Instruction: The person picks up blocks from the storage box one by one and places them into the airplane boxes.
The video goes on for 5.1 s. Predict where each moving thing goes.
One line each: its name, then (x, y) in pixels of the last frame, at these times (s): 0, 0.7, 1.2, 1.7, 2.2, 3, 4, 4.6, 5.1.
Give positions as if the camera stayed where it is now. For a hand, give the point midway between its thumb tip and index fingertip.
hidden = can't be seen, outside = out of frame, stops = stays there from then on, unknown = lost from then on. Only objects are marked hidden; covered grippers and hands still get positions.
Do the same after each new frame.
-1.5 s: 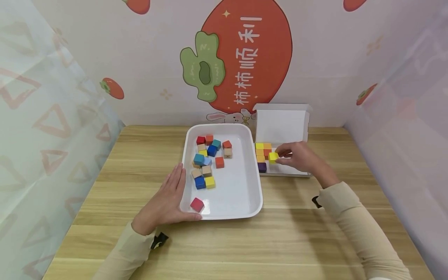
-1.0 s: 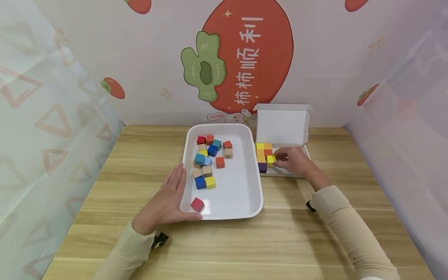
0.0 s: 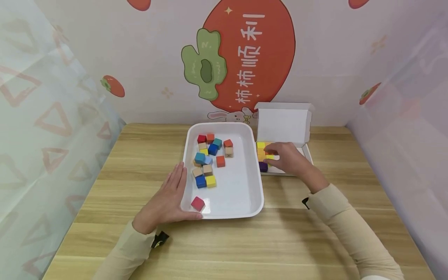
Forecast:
red block: (198, 204) (198, 204) (198, 204) (198, 203) (204, 199) (269, 165) (272, 167) stops
right hand: (265, 159) (218, 193) (202, 199) (194, 206) (201, 203) (269, 170) (274, 168) (275, 167) (262, 142)

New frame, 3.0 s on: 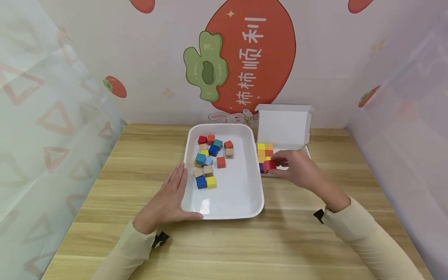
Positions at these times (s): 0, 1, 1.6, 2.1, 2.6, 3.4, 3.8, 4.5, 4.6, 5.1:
plain wooden block: (230, 153) (230, 153) (230, 153) (230, 153) (230, 153) (229, 152) (228, 145) (274, 139) (281, 140) (280, 149)
right hand: (270, 171) (274, 169) (275, 168) (262, 143) (231, 135) (230, 152) (229, 147) (278, 142) (285, 143) (284, 152)

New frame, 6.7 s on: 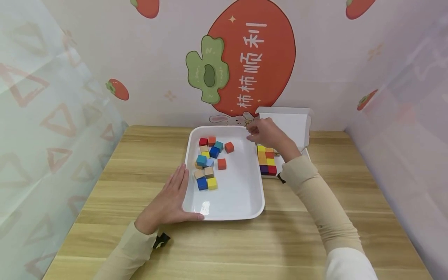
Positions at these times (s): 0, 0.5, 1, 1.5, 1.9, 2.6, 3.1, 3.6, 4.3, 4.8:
orange-red block: (230, 147) (230, 147) (229, 147) (228, 147) (227, 141) (257, 140) (281, 148) (280, 158) stops
right hand: (246, 136) (230, 139) (228, 145) (228, 147) (227, 141) (258, 143) (284, 151) (281, 160) (279, 158) (263, 145)

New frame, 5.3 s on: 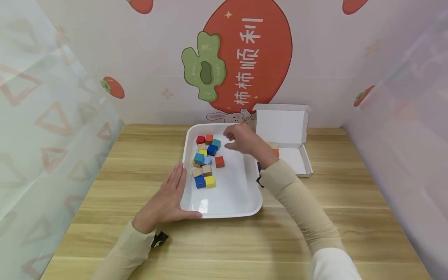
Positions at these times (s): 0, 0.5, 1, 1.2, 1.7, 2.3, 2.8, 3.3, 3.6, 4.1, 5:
orange-red block: (220, 162) (220, 161) (218, 158) (219, 152) (243, 148) (279, 152) (279, 163) (277, 161) stops
right hand: (224, 143) (219, 161) (218, 160) (218, 155) (243, 150) (281, 155) (281, 165) (279, 163) (279, 162) (265, 146) (220, 140)

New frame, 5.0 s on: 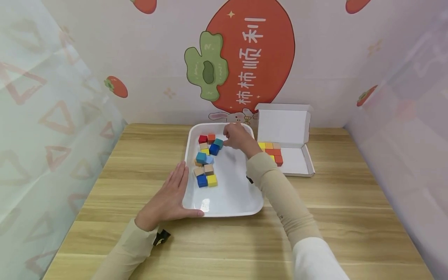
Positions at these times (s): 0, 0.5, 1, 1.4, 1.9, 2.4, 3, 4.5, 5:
teal block: (218, 143) (219, 142) (220, 140) (223, 136) (262, 142) (285, 159) (282, 164) hidden (281, 165)
right hand: (222, 140) (218, 145) (220, 142) (224, 137) (264, 145) (288, 160) (284, 166) (228, 147) (206, 152)

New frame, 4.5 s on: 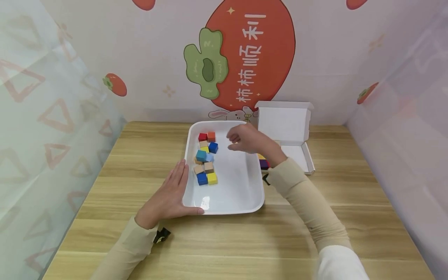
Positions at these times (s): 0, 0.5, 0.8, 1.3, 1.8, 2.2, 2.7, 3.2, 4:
teal block: (201, 156) (201, 156) (201, 156) (203, 150) (239, 140) (286, 142) (288, 151) (285, 146) (285, 147)
right hand: (227, 145) (205, 151) (201, 156) (202, 153) (239, 141) (287, 144) (290, 151) (288, 147) (266, 137)

